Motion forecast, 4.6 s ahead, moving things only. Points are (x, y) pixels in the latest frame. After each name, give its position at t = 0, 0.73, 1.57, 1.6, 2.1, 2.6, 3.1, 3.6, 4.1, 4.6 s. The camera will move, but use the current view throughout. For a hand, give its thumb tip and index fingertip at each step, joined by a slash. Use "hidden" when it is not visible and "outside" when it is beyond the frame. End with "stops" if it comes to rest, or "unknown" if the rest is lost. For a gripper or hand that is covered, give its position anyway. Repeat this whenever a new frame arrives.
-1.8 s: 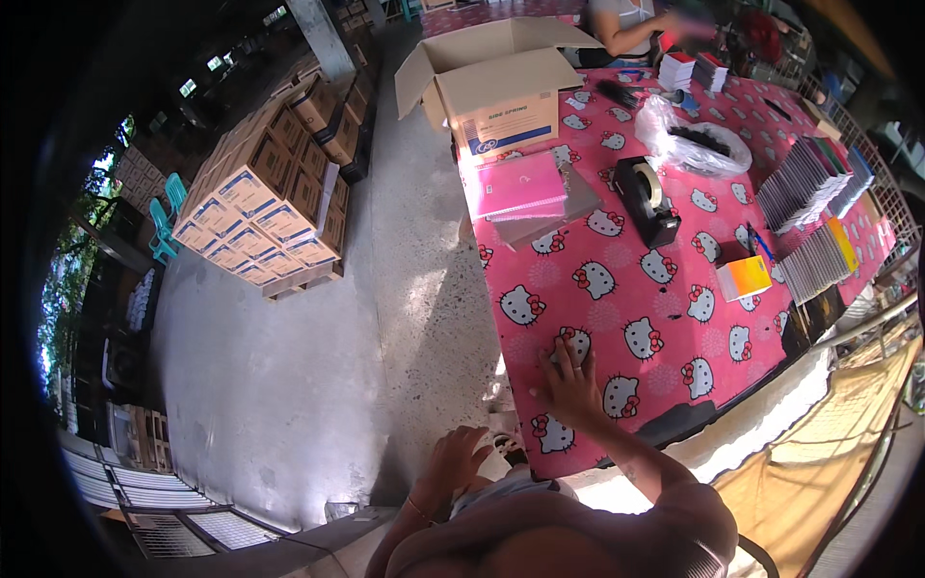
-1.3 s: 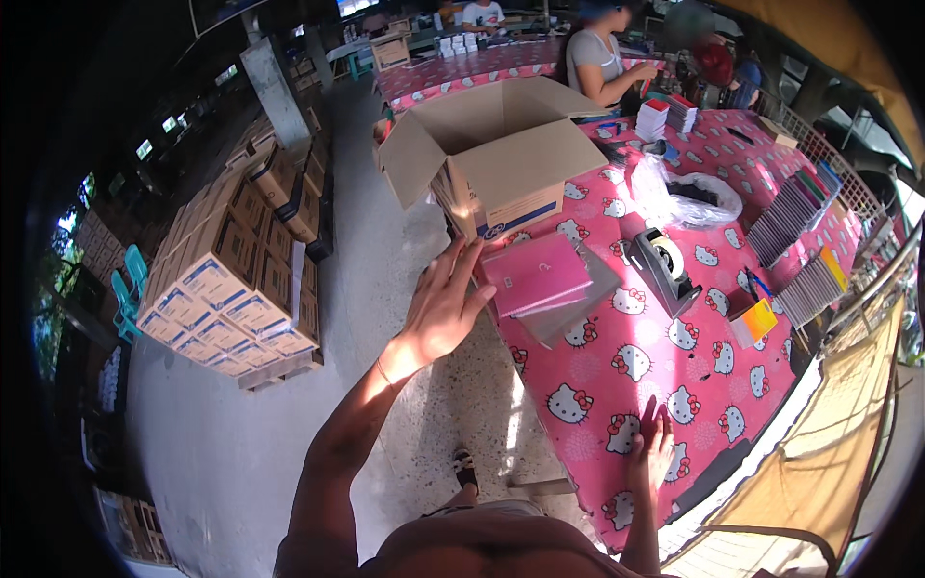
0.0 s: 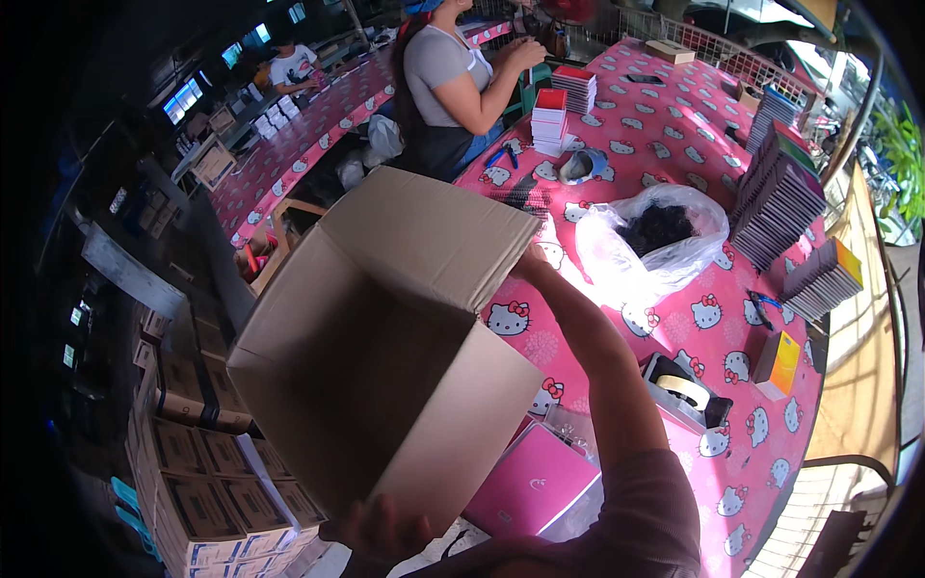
open cardboard box: (383, 354) (385, 384) (417, 403) stops
bunch of black spiral coils: hidden outside hidden hidden hidden hidden hidden (907, 409) (825, 446) (823, 437)
left hand: (426, 521)/(419, 514) (428, 531)/(401, 517) outside outside (810, 564)/(820, 553) (849, 482)/(855, 469) (840, 435)/(847, 422) (826, 434)/(817, 436) (757, 449)/(729, 459) (749, 444)/(739, 444)
right hand: (495, 261)/(505, 240) (674, 460)/(676, 436) outside outside (831, 557)/(837, 537) (864, 483)/(867, 460) (867, 434)/(867, 416) (834, 439)/(831, 432) (795, 399)/(795, 397) (796, 372)/(794, 372)

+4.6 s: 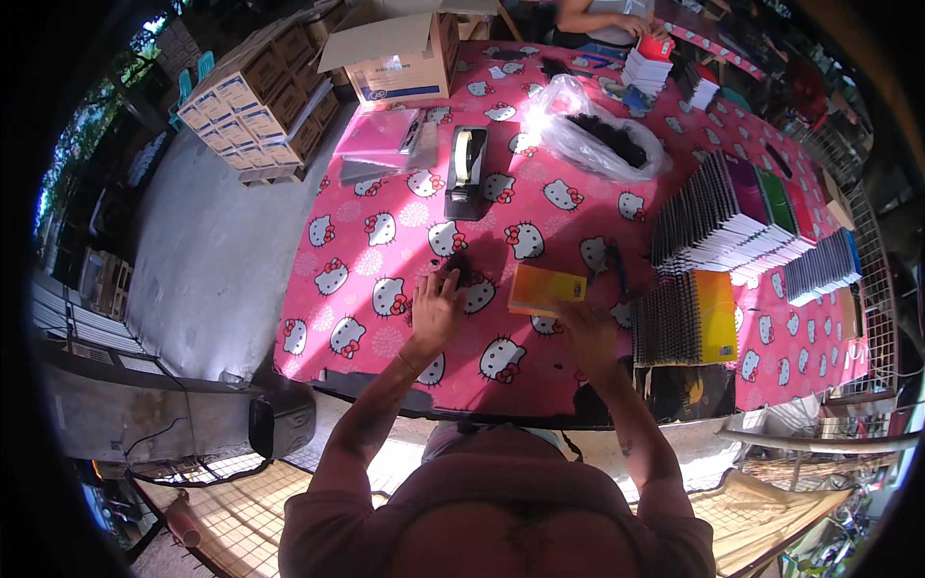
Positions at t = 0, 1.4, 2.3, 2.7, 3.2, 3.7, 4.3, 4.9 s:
bunch of black spiral coils: (452, 270) (449, 289) stops
yellow-orange notebook: (548, 290) (547, 344) (547, 360) (555, 362) (574, 347) (565, 348) (572, 347) (580, 328)
black spiral coil: hidden (493, 319) (517, 335) (533, 340) (543, 331) (537, 315) (574, 326) (578, 302)
left hand: (465, 300)/(457, 271) (501, 330)/(501, 317) (515, 350)/(521, 334) (545, 353)/(541, 335) (546, 350)/(541, 329) (562, 350)/(535, 282) (585, 352)/(572, 270) (610, 418)/(626, 348)
right hand: (564, 326)/(557, 307) (549, 346)/(546, 331) (556, 363)/(550, 345) (562, 363)/(555, 343) (587, 358)/(581, 349) (577, 363)/(569, 345) (573, 367)/(566, 346) (584, 367)/(583, 347)

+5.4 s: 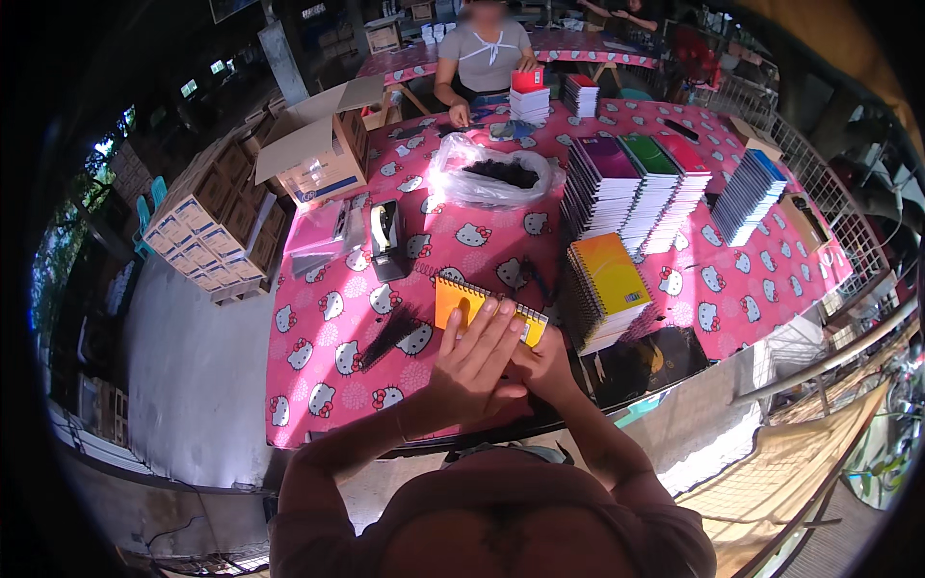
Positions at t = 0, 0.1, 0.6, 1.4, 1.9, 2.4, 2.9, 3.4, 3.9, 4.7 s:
yellow-orange notebook: (488, 314) (492, 319) (495, 326) (600, 294) (605, 272) stops
yellow-orange notebook: (476, 310) (476, 310) (476, 310) (476, 310) (476, 310) (474, 306) (474, 317) (476, 336) (472, 344) (460, 341)
black spiral coil: (480, 292) (504, 310) (510, 328) (630, 286) (631, 263) hidden hidden hidden hidden hidden
black spiral coil: hidden hidden hidden hidden hidden hidden hidden (411, 328) (404, 323) (397, 309)
left hand: (525, 380)/(514, 318) (513, 355)/(508, 308) (508, 340)/(512, 319) (606, 273)/(616, 241) (525, 246)/(528, 234) (460, 328)/(470, 306) (388, 321)/(379, 315) (420, 339)/(420, 326) (410, 329)/(408, 326) (458, 368)/(424, 314)
right hand: (506, 341)/(499, 332) (503, 340)/(495, 330) (522, 336)/(516, 320) (600, 316)/(622, 271) (633, 266)/(640, 248) (526, 324)/(525, 296) (488, 314)/(496, 301) (490, 337)/(486, 322) (484, 348)/(483, 333) (472, 348)/(473, 325)

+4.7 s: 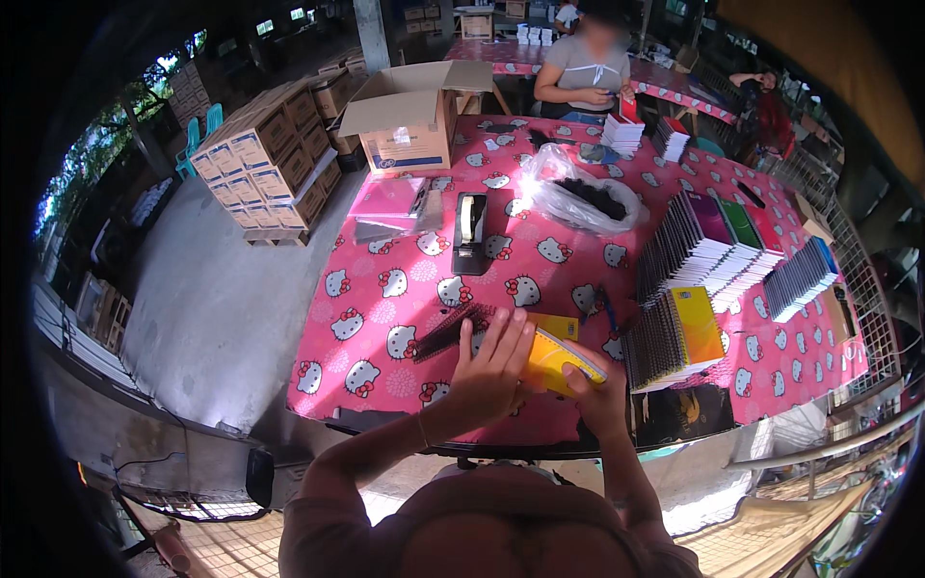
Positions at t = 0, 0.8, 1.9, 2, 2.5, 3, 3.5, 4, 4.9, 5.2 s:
yellow-orange notebook: (556, 361) (567, 352) (575, 354) (551, 340) (559, 339) (542, 390) (548, 385) (535, 375) (559, 394) (628, 365)
black spiral coil: (499, 314) (541, 311) (524, 303) (523, 303) (532, 304) (524, 367) (518, 377) (534, 365) (604, 364) (637, 362)
left hand: (546, 386)/(525, 326) (556, 392)/(561, 346) (582, 353)/(584, 294) (586, 373)/(586, 313) (605, 393)/(607, 323) (557, 392)/(561, 379) (550, 391)/(555, 379) (551, 417)/(554, 381) (553, 392)/(559, 382) (603, 374)/(626, 356)
right hand: (564, 370)/(565, 347) (574, 363)/(574, 329) (567, 356)/(586, 299) (570, 352)/(592, 296) (574, 359)/(596, 298) (543, 393)/(545, 366) (550, 391)/(555, 374) (555, 383)/(557, 372) (567, 383)/(570, 374) (629, 380)/(639, 365)

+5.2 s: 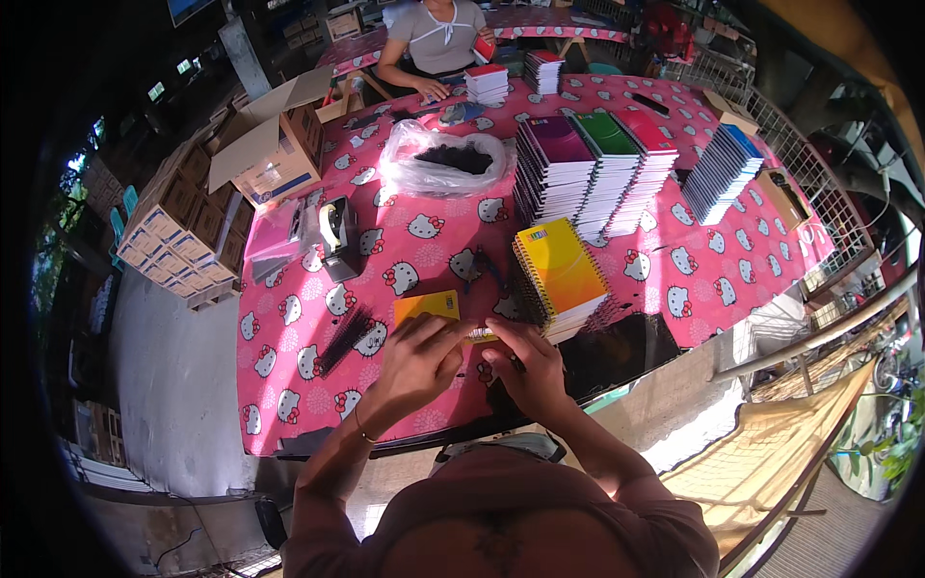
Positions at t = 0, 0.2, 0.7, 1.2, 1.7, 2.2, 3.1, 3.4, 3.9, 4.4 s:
yellow-orange notebook: (470, 335) (509, 355) (562, 251) (561, 265) stops
yellow-orange notebook: (426, 308) (426, 308) (426, 308) (438, 311) (429, 305) (435, 318) (432, 314) (431, 318) (418, 326) (413, 324)
black spiral coil: (474, 331) (522, 345) (536, 259) (534, 272) stops
left hand: (458, 349)/(474, 325) (499, 357)/(532, 331) (533, 285)/(549, 277) (442, 314)/(448, 297) (419, 315)/(424, 297) (351, 323)/(343, 320) (380, 317)/(377, 306) (381, 315)/(377, 303) (381, 323)/(372, 294) (373, 311)/(372, 306)
right hand: (491, 348)/(493, 330) (541, 356)/(547, 336) (587, 305)/(609, 261) (619, 325)/(648, 286) (456, 314)/(460, 285) (443, 310)/(442, 299) (440, 313)/(437, 300) (443, 315)/(440, 304) (432, 320)/(428, 309) (424, 320)/(423, 306)

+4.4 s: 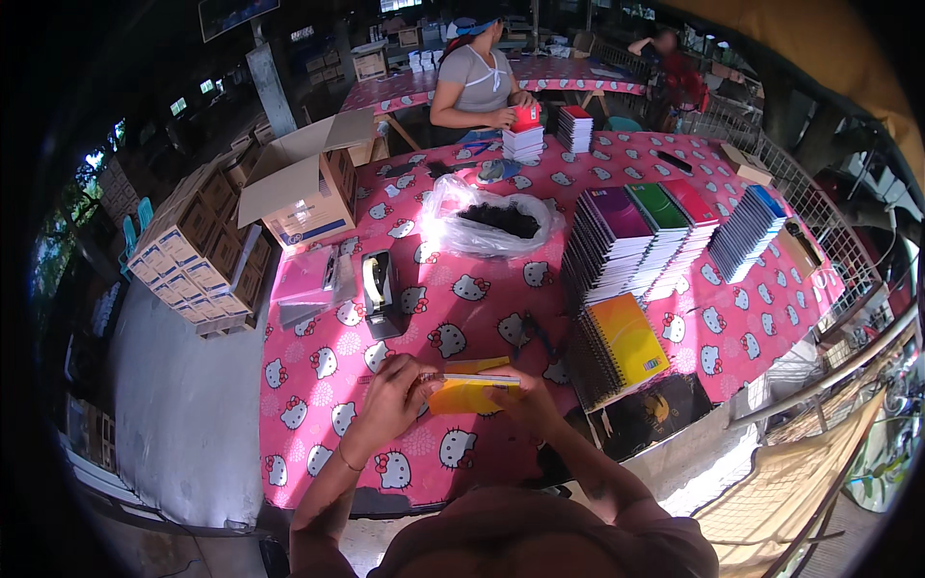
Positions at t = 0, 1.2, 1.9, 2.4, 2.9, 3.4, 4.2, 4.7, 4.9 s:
yellow-orange notebook: (471, 393) (474, 388) (477, 380) (461, 375) (472, 373) (499, 395) (532, 395) (656, 334) (634, 337)
black spiral coil: (429, 377) (451, 363) hidden hidden (491, 366) (511, 383) (544, 394) (684, 313) (656, 324)
left hand: (435, 381)/(432, 375) (475, 387)/(437, 335) (497, 386)/(463, 324) (514, 405)/(480, 332) (503, 386)/(491, 347) (512, 392)/(511, 372) (525, 403)/(534, 388) (646, 306)/(657, 279) (619, 316)/(628, 294)
right hand: (485, 389)/(481, 375) (479, 393)/(473, 372) (477, 387)/(475, 350) (486, 377)/(490, 332) (491, 383)/(507, 322) (519, 400)/(519, 354) (556, 406)/(563, 386) (676, 337)/(672, 297) (653, 334)/(657, 308)

